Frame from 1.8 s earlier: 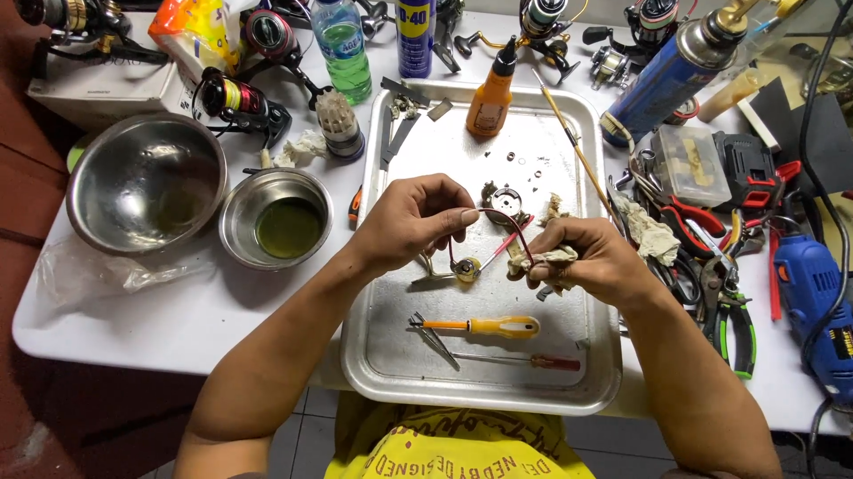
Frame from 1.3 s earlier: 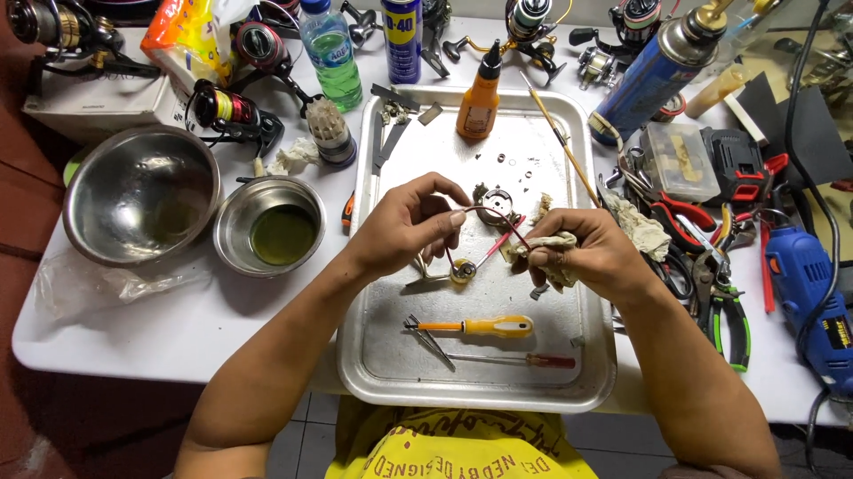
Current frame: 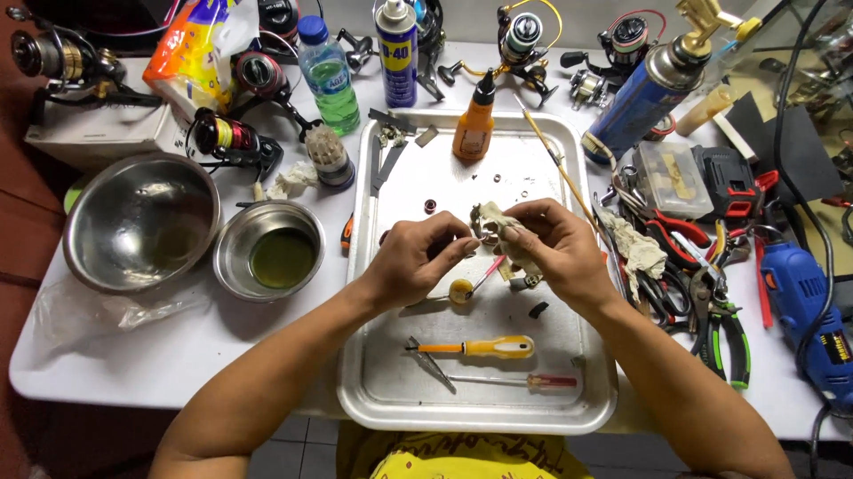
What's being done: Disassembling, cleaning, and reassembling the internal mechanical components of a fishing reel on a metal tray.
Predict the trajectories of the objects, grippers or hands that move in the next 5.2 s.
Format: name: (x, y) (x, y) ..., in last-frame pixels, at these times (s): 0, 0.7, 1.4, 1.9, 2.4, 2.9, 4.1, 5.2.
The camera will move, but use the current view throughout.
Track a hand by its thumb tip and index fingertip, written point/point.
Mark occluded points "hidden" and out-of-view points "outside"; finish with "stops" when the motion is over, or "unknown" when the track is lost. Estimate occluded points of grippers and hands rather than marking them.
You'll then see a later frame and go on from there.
red curved reel bail wire: (469, 243) (469, 275) (466, 279) (468, 282) (433, 285) (439, 298) (438, 318) (468, 283)
crumpled stained wiping tissue: (507, 234) (502, 273) (484, 271) (483, 271) (512, 249) (495, 267) (497, 268) (496, 292)
left hand: (473, 242)/(472, 247) (477, 275)/(479, 276) (469, 273)/(471, 284) (472, 283)/(468, 280) (456, 248)/(461, 260) (473, 254)/(477, 270) (478, 256)/(476, 265) (470, 294)/(472, 259)
right hand: (509, 231)/(506, 213) (496, 274)/(493, 266) (486, 284)/(481, 277) (482, 287)/(475, 281) (524, 247)/(524, 241) (493, 276)/(493, 260) (483, 277)/(480, 258) (475, 286)/(475, 293)

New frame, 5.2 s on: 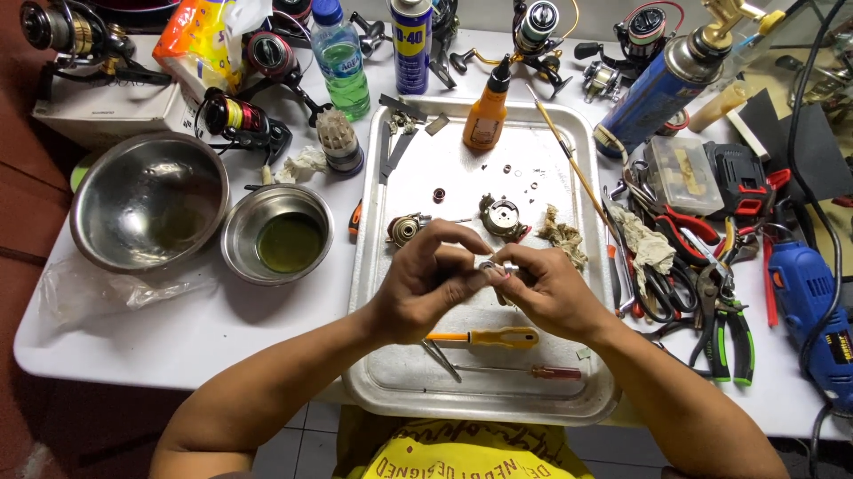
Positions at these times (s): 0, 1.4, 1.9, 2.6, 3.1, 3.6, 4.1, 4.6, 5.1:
red curved reel bail wire: (480, 271) (460, 271) (448, 313) (444, 309) (450, 318) (457, 313) (465, 313) (469, 305) (463, 311)
crumpled stained wiping tissue: (507, 282) (502, 269) (522, 265) (514, 253) (508, 254) (540, 230) (514, 262) (533, 264) (534, 278)
left hand: (484, 282)/(486, 247) (470, 246)/(479, 221) (490, 256)/(493, 254) (487, 245)/(487, 249) (491, 253)/(487, 259) (497, 264)/(493, 265) (495, 262)/(501, 263) (494, 275)/(499, 274) (495, 275)/(499, 275)
right hand: (487, 275)/(485, 283) (504, 269)/(493, 263) (507, 259)/(500, 247) (512, 264)/(503, 254) (501, 260)/(498, 247) (547, 232)/(538, 228) (508, 265)/(502, 249) (517, 265)/(516, 250) (517, 281)/(526, 277)

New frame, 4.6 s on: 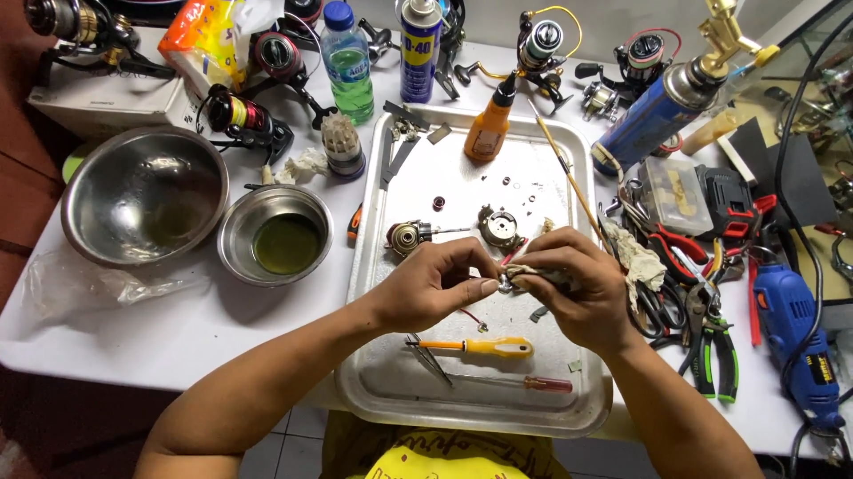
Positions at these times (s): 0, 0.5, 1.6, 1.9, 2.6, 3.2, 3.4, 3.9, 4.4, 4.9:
red curved reel bail wire: (468, 313) (462, 318) (484, 289) (476, 292) (484, 276) (461, 253) (450, 313) (446, 299) (454, 289) (472, 287)
crumpled stained wiping tissue: (533, 275) (533, 289) (532, 264) (508, 293) (523, 267) (531, 269) (534, 266) (530, 269) (522, 296) (521, 297)
left hand: (494, 285)/(499, 283) (495, 284)/(500, 284) (486, 291)/(488, 290) (483, 288)/(486, 290) (492, 279)/(494, 279) (475, 243)/(472, 239) (494, 260)/(490, 257) (469, 231)/(464, 239) (464, 222)/(457, 222) (505, 307)/(498, 265)
right hand: (516, 275)/(516, 261) (516, 292)/(525, 288) (524, 275)/(521, 251) (507, 314)/(488, 272) (506, 286)/(504, 251) (522, 270)/(517, 244) (518, 270)/(514, 240) (516, 271)/(503, 243) (501, 299)/(491, 282) (519, 290)/(506, 275)

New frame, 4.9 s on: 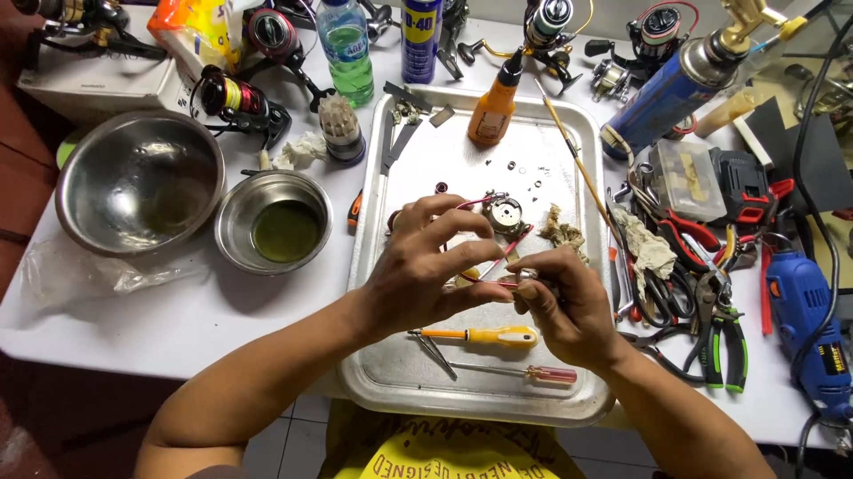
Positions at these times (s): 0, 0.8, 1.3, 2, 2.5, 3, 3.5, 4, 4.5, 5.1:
red curved reel bail wire: (475, 275) (481, 271) (481, 274) (491, 282) (492, 299) (471, 290) (456, 306) (444, 324) (497, 279) (447, 297)
crumpled stained wiping tissue: (525, 286) (531, 280) (528, 281) (526, 289) (533, 323) (534, 289) (535, 288) (514, 281) (527, 311) (526, 342)
left hand: (508, 296)/(502, 254) (496, 277)/(502, 269) (499, 278)/(505, 273) (498, 288)/(499, 282) (498, 305)/(497, 301) (496, 278)/(499, 277) (491, 269)/(494, 279) (493, 273)/(497, 287) (500, 287)/(496, 284) (483, 352)/(474, 348)
right hand: (523, 279)/(510, 263) (542, 262)/(514, 247) (515, 281)/(515, 260) (513, 286)/(508, 275) (506, 295)/(507, 296) (507, 285)/(510, 272) (517, 286)/(517, 274) (512, 288)/(500, 286) (508, 282)/(507, 275) (482, 312)/(480, 319)

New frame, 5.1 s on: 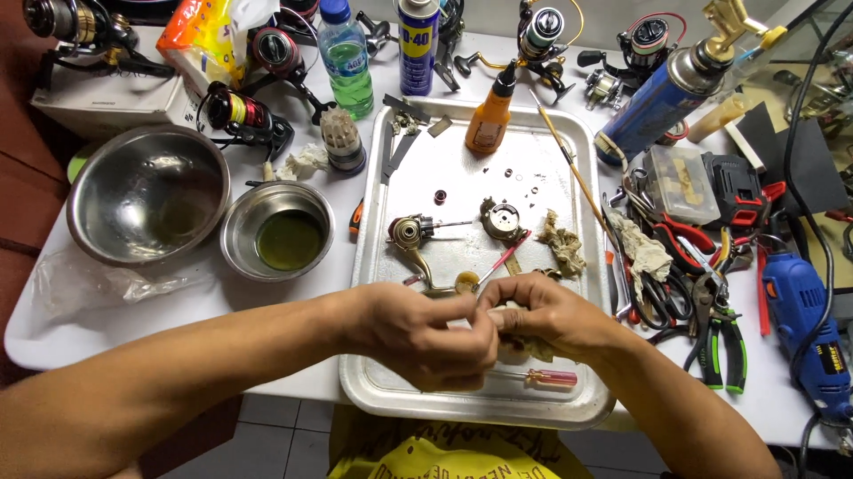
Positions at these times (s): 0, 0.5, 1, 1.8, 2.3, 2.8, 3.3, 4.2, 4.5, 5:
red curved reel bail wire: (446, 301) (436, 310) (428, 317) (467, 272) (476, 280) (488, 261) (502, 253) (503, 237) (494, 232) (487, 253)
crumpled stained wiping tissue: (525, 345) (524, 298) (514, 274) (527, 314) stops
left hand: (482, 354)/(474, 350) (501, 291)/(515, 294) (501, 261)/(497, 278) (454, 225)/(473, 233) (454, 231)/(468, 236) (457, 240)/(469, 244) (475, 272)/(486, 262) (472, 274)/(480, 270) (482, 296)/(480, 286) (485, 284)/(482, 273)
right hand: (481, 316)/(480, 323) (521, 291)/(516, 279) (530, 302)/(510, 293) (541, 303)/(510, 306) (504, 313)/(499, 270) (509, 287)/(506, 253) (521, 271)/(516, 242) (531, 269)/(519, 231) (549, 258)/(525, 241) (549, 267)/(540, 246)

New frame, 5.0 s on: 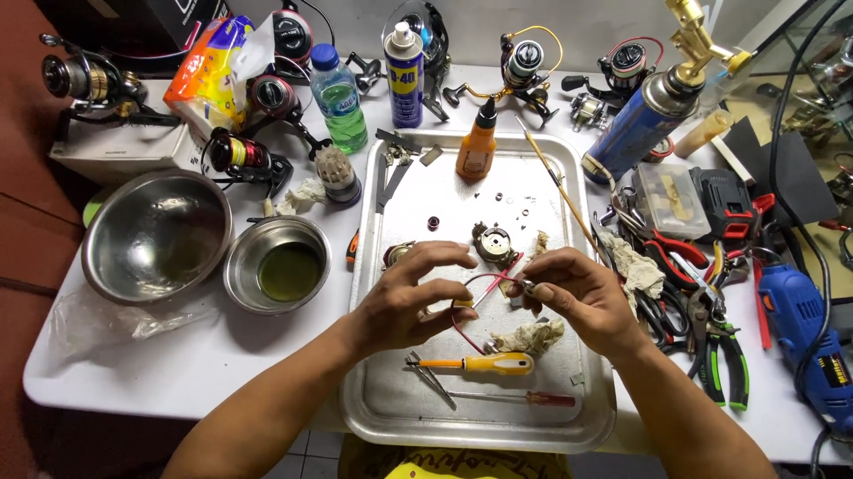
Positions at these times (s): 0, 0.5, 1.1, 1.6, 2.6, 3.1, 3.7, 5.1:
red curved reel bail wire: (475, 279) (483, 294) (478, 282) (472, 274) (362, 204) (260, 166) (299, 185) (301, 198)
left hand: (473, 310)/(470, 300) (473, 325)/(477, 320) (468, 319)/(472, 313) (467, 278)/(479, 289) (356, 194)/(388, 218) (255, 165)/(300, 182) (289, 180)/(332, 195) (288, 195)/(331, 209)
right hand: (537, 291)/(528, 271) (526, 289)/(511, 281) (499, 326)/(492, 289) (485, 319)/(490, 284) (536, 267)/(536, 266) (524, 281)/(510, 245) (343, 269)/(356, 251) (327, 240)/(334, 235)

